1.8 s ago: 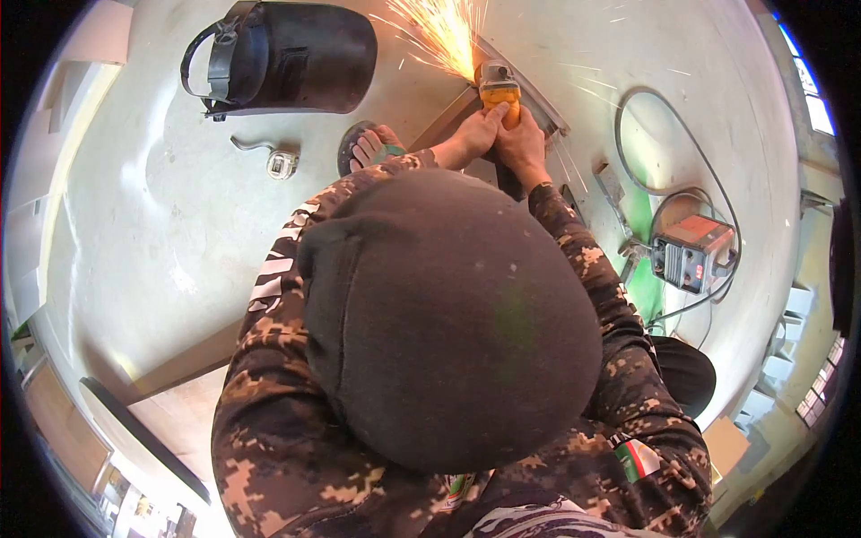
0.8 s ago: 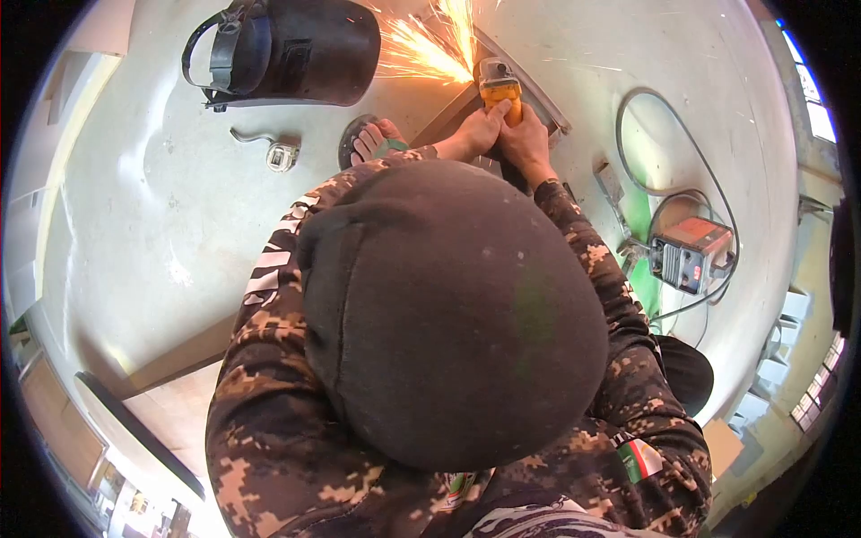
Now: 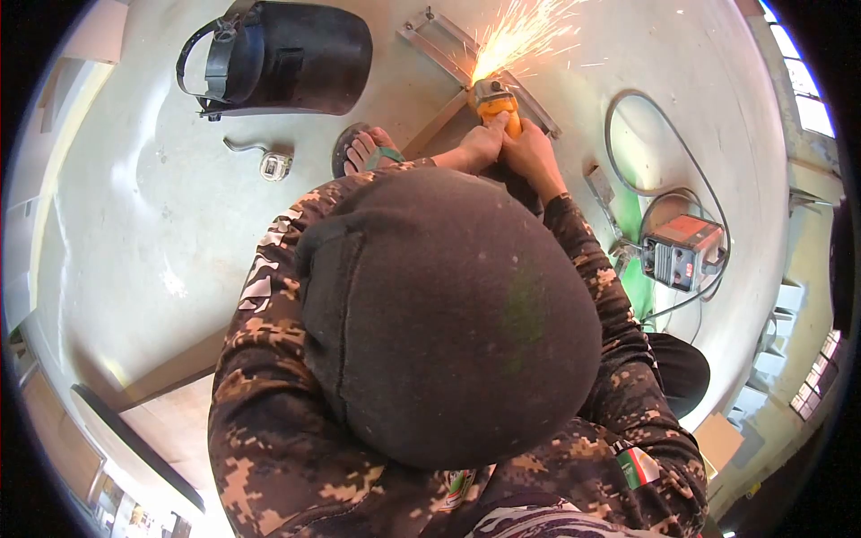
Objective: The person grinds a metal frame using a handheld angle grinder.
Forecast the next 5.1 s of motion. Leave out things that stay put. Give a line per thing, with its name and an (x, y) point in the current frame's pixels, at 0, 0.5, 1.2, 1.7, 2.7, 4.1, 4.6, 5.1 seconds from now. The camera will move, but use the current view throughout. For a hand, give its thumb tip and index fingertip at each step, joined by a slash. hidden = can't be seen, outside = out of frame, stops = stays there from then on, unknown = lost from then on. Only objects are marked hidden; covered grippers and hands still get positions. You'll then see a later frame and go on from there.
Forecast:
right hand: (494, 122)/(510, 130) (493, 119)/(507, 129) (491, 116)/(507, 126) (493, 118)/(510, 122) (488, 115)/(504, 113) (500, 125)/(516, 128) (494, 121)/(512, 129) (490, 118)/(509, 130)

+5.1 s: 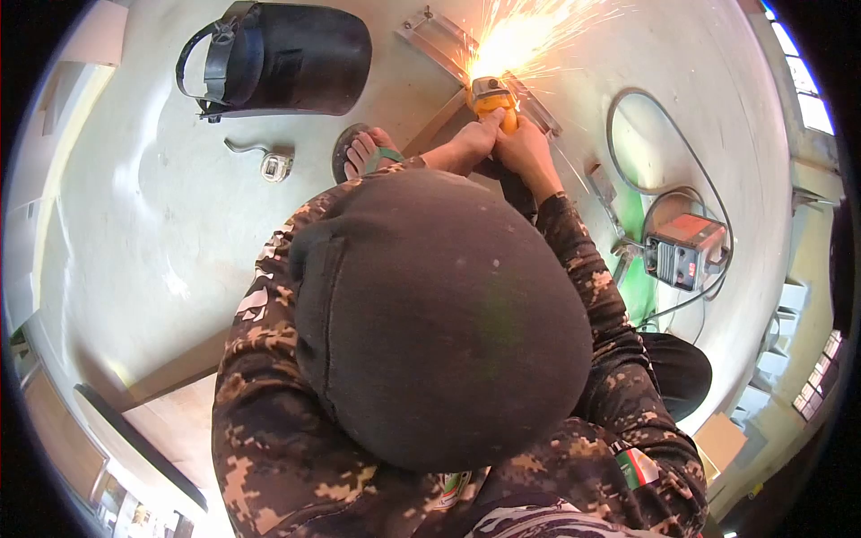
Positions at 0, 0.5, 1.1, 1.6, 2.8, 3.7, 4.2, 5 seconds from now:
yellow and black angle grinder: (498, 114) (497, 112) (497, 114) (495, 119) (504, 121) (509, 124) (573, 148) (589, 175)
T-shaped metal frame: (461, 91) (461, 91) (461, 91) (461, 91) (461, 91) (461, 91) (470, 91) (479, 173)
left hand: (501, 106)/(505, 133) (501, 102)/(504, 129) (502, 105)/(504, 132) (495, 110)/(499, 135) (504, 115)/(509, 137) (509, 107)/(511, 134) (429, 141)/(433, 113) (431, 167)/(447, 141)
right hand: (489, 117)/(508, 129) (487, 116)/(506, 128) (491, 116)/(508, 129) (489, 121)/(506, 128) (496, 125)/(514, 131) (501, 125)/(516, 127) (581, 127)/(568, 137) (579, 169)/(584, 164)

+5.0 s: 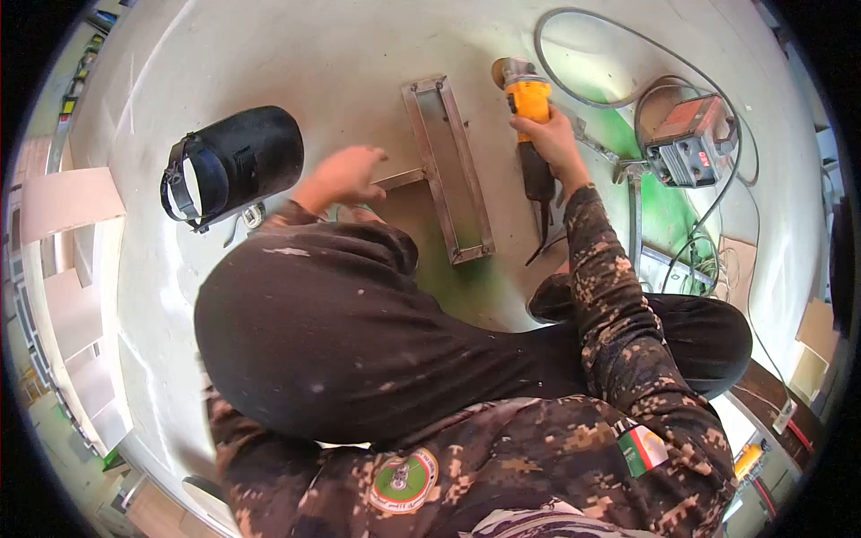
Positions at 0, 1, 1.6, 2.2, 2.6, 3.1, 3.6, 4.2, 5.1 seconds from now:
yellow and black angle grinder: (530, 118) (476, 104) (481, 95) (468, 95) (460, 94) (458, 94) stops
T-shaped metal frame: (430, 172) (411, 169) stops
left hand: (376, 191)/(381, 161) (486, 94)/(484, 113) (485, 84)/(489, 109) (469, 85)/(468, 108) (463, 84)/(459, 106) (459, 84)/(454, 103) stops
right hand: (513, 119)/(523, 109) (473, 108)/(482, 101) (478, 108)/(490, 97) (460, 102)/(474, 95) (451, 99)/(465, 92) (450, 100)/(465, 92) (447, 98)/(462, 90) stops

